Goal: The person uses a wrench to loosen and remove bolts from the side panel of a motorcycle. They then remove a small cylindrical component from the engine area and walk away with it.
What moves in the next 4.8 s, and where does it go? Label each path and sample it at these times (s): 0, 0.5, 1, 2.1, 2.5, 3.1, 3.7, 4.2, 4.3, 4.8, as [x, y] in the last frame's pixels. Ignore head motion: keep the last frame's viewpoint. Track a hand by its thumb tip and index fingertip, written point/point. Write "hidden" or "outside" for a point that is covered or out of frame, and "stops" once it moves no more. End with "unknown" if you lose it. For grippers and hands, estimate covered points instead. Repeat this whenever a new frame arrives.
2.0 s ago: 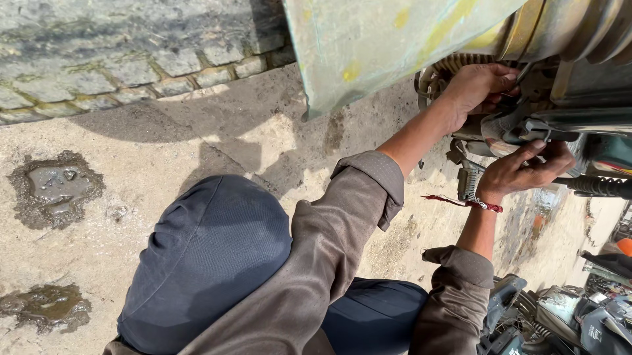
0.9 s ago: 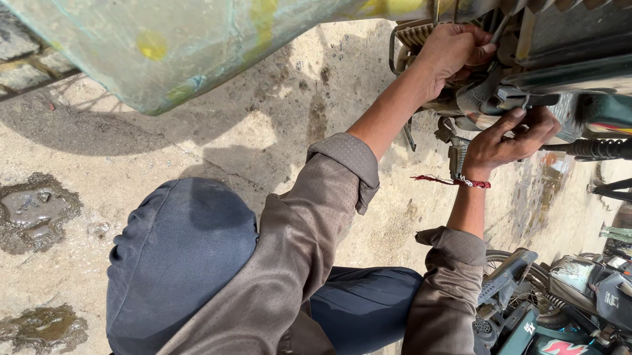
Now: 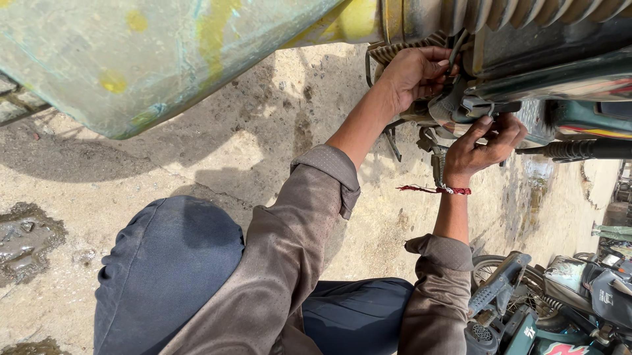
left hand: [449, 63]/[460, 52] [442, 66]/[456, 54] [458, 66]/[471, 56] [441, 44]/[453, 44] [439, 37]/[451, 38] [425, 18]/[438, 20] [418, 19]/[431, 33] [406, 8]/[422, 21] stops
right hand: [492, 116]/[503, 111] [490, 116]/[501, 111] [488, 116]/[501, 111] [473, 116]/[488, 111] [470, 113]/[483, 110] [462, 117]/[480, 110] [460, 116]/[478, 110] [461, 116]/[478, 112] [459, 117]/[474, 111] [530, 141]/[531, 127]

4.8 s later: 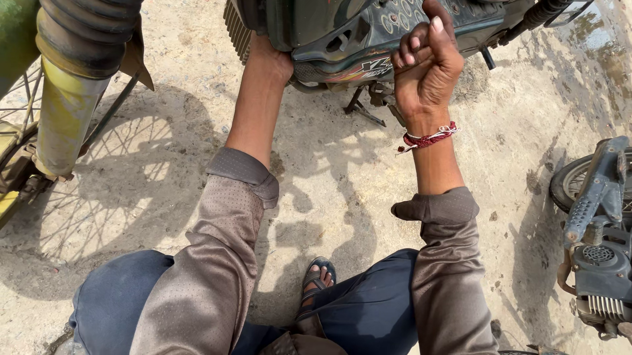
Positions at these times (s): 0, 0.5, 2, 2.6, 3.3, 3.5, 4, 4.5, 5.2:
left hand: outside outside [253, 0]/outside [261, 9]/[281, 8] [263, 23]/[271, 21] [256, 14]/[264, 14] [237, 10]/[246, 9] [241, 23]/[249, 21] outside
right hand: [432, 27]/[426, 14] [418, 39]/[413, 29] [358, 45]/[370, 22] [364, 26]/[365, 17] [362, 28]/[368, 16] [360, 29]/[366, 17] [355, 29]/[362, 15] [351, 33]/[360, 16] [350, 33]/[357, 14]

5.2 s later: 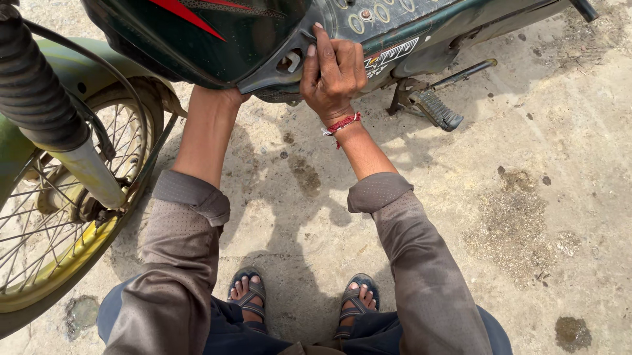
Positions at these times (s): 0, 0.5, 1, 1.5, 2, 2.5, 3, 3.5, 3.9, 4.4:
left hand: [214, 40]/[228, 32] [222, 54]/[234, 45] [225, 45]/[238, 43] [228, 45]/[245, 40] [218, 40]/[234, 36] [237, 46]/[246, 44] [279, 98]/[283, 100] [387, 232]/[388, 226] [370, 206]/[371, 193] [349, 284]/[342, 265]
right hand: [319, 44]/[316, 24] [317, 48]/[316, 28] [315, 46]/[314, 26] [316, 45]/[315, 26] [315, 47]/[312, 27] [298, 65]/[307, 49] [297, 38]/[308, 58] outside [308, 304]/[292, 275] [317, 331]/[323, 309]

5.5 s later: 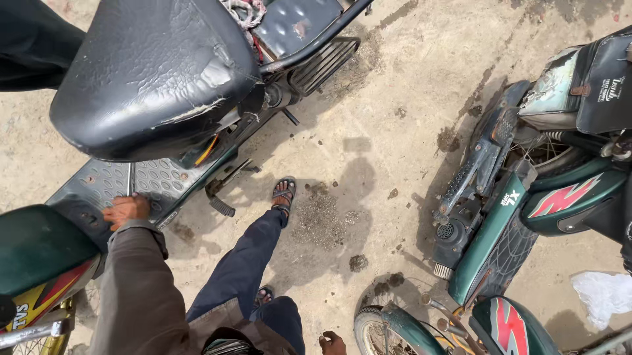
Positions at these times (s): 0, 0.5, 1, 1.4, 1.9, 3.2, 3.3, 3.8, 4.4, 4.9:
silver ring wrench: [131, 183] [200, 255] [265, 161] [312, 92] [367, 11] outside outside [22, 92] [75, 139] [140, 145]
metal kick-start lever: hidden hidden hidden hidden hidden hidden hidden [141, 107] [154, 109] [150, 108]
left hand: [124, 174]/[89, 190] [201, 261]/[200, 257] [344, 137]/[340, 145] [400, 46]/[394, 52] outside outside outside [101, 35]/[112, 38] [165, 87]/[173, 85] [169, 87]/[174, 83]
right hand: [310, 324]/[317, 321] [384, 214]/[384, 210] [507, 66]/[508, 63] outside outside outside outside outside [31, 132]/[37, 145] [106, 136]/[112, 141]

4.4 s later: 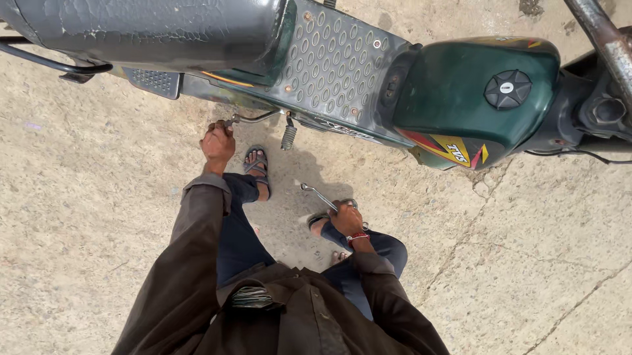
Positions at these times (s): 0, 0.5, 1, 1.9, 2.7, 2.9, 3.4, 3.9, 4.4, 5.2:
silver ring wrench: [327, 201] [305, 158] [309, 158] [305, 174] [314, 158] [326, 160] [331, 161] [339, 156] [367, 162] [370, 164]
metal kick-start lever: [253, 119] [251, 116] [250, 106] [254, 120] stops
left hand: [231, 128]/[225, 123] [224, 116]/[219, 117] [231, 104]/[219, 105] [245, 117]/[198, 98] [250, 122]/[236, 109] [282, 146]/[267, 127] [246, 123]/[215, 114] [289, 152]/[284, 142] [354, 149]/[353, 142] [375, 117]/[376, 109]
right hand: [330, 211]/[339, 206] [307, 165]/[310, 161] [311, 163]/[315, 158] [307, 180]/[310, 173] [313, 167]/[321, 160] [324, 167]/[332, 163] [330, 167]/[338, 162] [338, 160]/[343, 158] [356, 163]/[359, 161] [365, 157]/[364, 160]

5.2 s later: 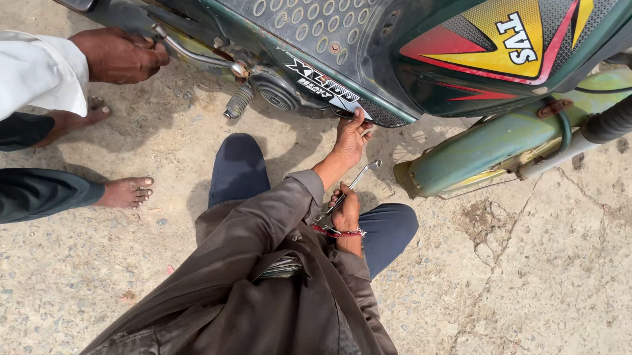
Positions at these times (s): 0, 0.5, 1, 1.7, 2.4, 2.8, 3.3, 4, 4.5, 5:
silver ring wrench: [349, 188] [347, 195] [347, 195] [347, 188] [352, 194] [349, 193] [334, 170] [308, 130] [309, 132] [304, 137]
black spark plug cable: hidden hidden [334, 118] [342, 115] [340, 116] [327, 124] [304, 119] [329, 121] stops
left hand: [362, 102]/[362, 102] [354, 106]/[354, 115] [345, 107]/[352, 118] [362, 102]/[365, 112] [360, 103]/[363, 112] [348, 132]/[346, 135] [301, 132]/[300, 121] [230, 114]/[228, 107] [232, 100]/[229, 97] [234, 88]/[231, 92]
right hand: [342, 177]/[341, 182] [341, 186]/[339, 187] [340, 185]/[339, 186] [340, 177]/[338, 182] [342, 186]/[340, 188] [345, 184]/[341, 185] [337, 167]/[333, 162] [328, 117]/[321, 113] [329, 122]/[314, 124] [248, 151]/[260, 152]

